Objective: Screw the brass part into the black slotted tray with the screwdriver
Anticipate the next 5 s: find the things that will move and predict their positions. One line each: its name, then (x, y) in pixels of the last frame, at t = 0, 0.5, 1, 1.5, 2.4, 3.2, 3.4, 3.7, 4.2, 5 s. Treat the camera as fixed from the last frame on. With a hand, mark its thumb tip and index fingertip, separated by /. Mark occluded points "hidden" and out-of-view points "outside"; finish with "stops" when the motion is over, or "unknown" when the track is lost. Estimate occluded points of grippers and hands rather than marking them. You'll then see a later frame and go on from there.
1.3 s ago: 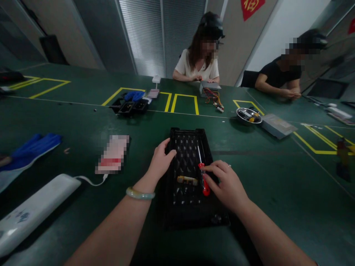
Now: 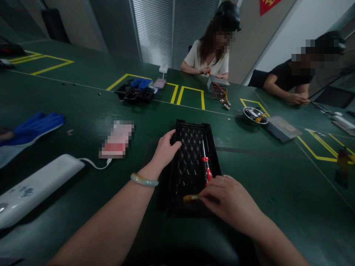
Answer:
red and black screwdriver: (207, 167) (207, 167) (207, 167) (207, 167) (207, 167) (207, 167) (207, 167) (208, 167) (210, 163) (236, 157)
brass part: (193, 198) (190, 204) (189, 208) (188, 208) (187, 207) (191, 205) stops
left hand: (179, 142)/(175, 130) (179, 142)/(176, 130) (178, 142)/(176, 130) (179, 142)/(176, 130) (179, 141)/(176, 130) (179, 141)/(175, 130) (181, 145)/(179, 133) (182, 168)/(189, 166) (187, 181)/(190, 176) (185, 179)/(191, 176)
right hand: (203, 196)/(201, 199) (196, 203)/(195, 205) (196, 204)/(194, 207) (194, 204)/(193, 207) (195, 206)/(193, 207) (218, 179)/(200, 179) (219, 180)/(204, 180) (219, 180)/(200, 181) (225, 179)/(209, 175) (254, 145)/(243, 148)

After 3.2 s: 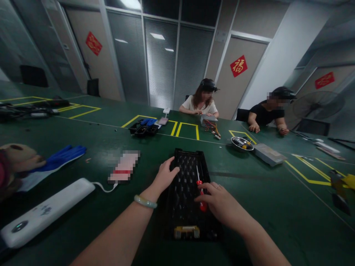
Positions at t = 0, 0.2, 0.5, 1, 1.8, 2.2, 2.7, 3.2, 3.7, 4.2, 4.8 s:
red and black screwdriver: (201, 190) (201, 190) (202, 189) (202, 185) (228, 181) (225, 182) (223, 182) (219, 182) stops
left hand: (177, 167)/(174, 158) (178, 169)/(177, 159) (178, 190)/(185, 188) (183, 204)/(186, 198) (182, 202)/(186, 199) (184, 208)/(186, 205) (177, 222)/(177, 222) (198, 234)/(196, 237) (199, 236)/(200, 237) (197, 239)/(201, 240) (189, 217)/(194, 217)
right hand: (211, 201)/(195, 201) (211, 200)/(198, 202) (211, 201)/(195, 202) (216, 199)/(201, 195) (239, 168)/(232, 172) (235, 167)/(229, 174) (233, 168)/(227, 174) (226, 170)/(222, 175) (225, 170)/(221, 175) stops

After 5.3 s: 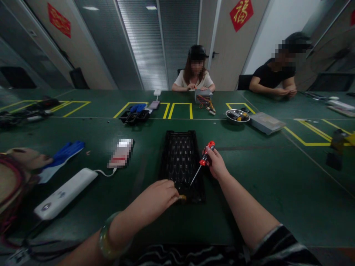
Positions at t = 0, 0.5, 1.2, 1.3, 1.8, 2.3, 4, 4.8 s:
red and black screwdriver: (205, 158) (205, 159) (204, 159) (204, 158) (208, 157) hidden (208, 158) (170, 177)
left hand: (179, 197)/(178, 201) (180, 194)/(177, 202) (176, 190)/(178, 194) (169, 185)/(175, 185) (166, 191)/(166, 193) (166, 193)/(167, 196) (166, 172)/(168, 184) (165, 178)/(165, 190)

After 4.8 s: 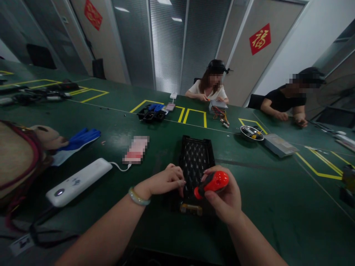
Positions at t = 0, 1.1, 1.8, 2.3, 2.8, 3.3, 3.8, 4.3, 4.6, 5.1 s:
red and black screwdriver: (207, 186) (207, 189) (205, 189) (206, 189) (205, 189) (206, 188) (204, 187) (202, 188) (202, 188) (230, 175)
left hand: (188, 184)/(184, 196) (189, 190)/(182, 200) (188, 191)/(181, 198) (188, 191)/(182, 200) (188, 191)/(182, 199) (188, 191)/(182, 200) (188, 191)/(183, 200) (189, 193)/(183, 199) stops
right hand: (204, 192)/(208, 173) (204, 196)/(207, 177) (203, 196)/(204, 174) (205, 198)/(206, 175) (205, 200)/(207, 167) (207, 198)/(208, 167) (200, 194)/(206, 169) (199, 196)/(199, 167) (194, 198)/(193, 172) (223, 177)/(222, 170)

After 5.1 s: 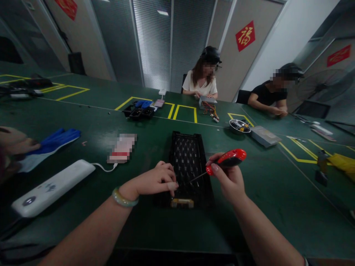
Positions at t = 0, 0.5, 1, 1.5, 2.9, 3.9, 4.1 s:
left hand: (179, 188)/(173, 197) (178, 186)/(177, 194) (180, 186)/(184, 184) (183, 195)/(186, 189) (180, 184)/(183, 185) (179, 181)/(182, 182) (180, 181)/(182, 182)
right hand: (211, 167)/(210, 161) (209, 171)/(209, 168) (213, 166)/(211, 165) (217, 162)/(216, 162) (219, 165)/(219, 164) stops

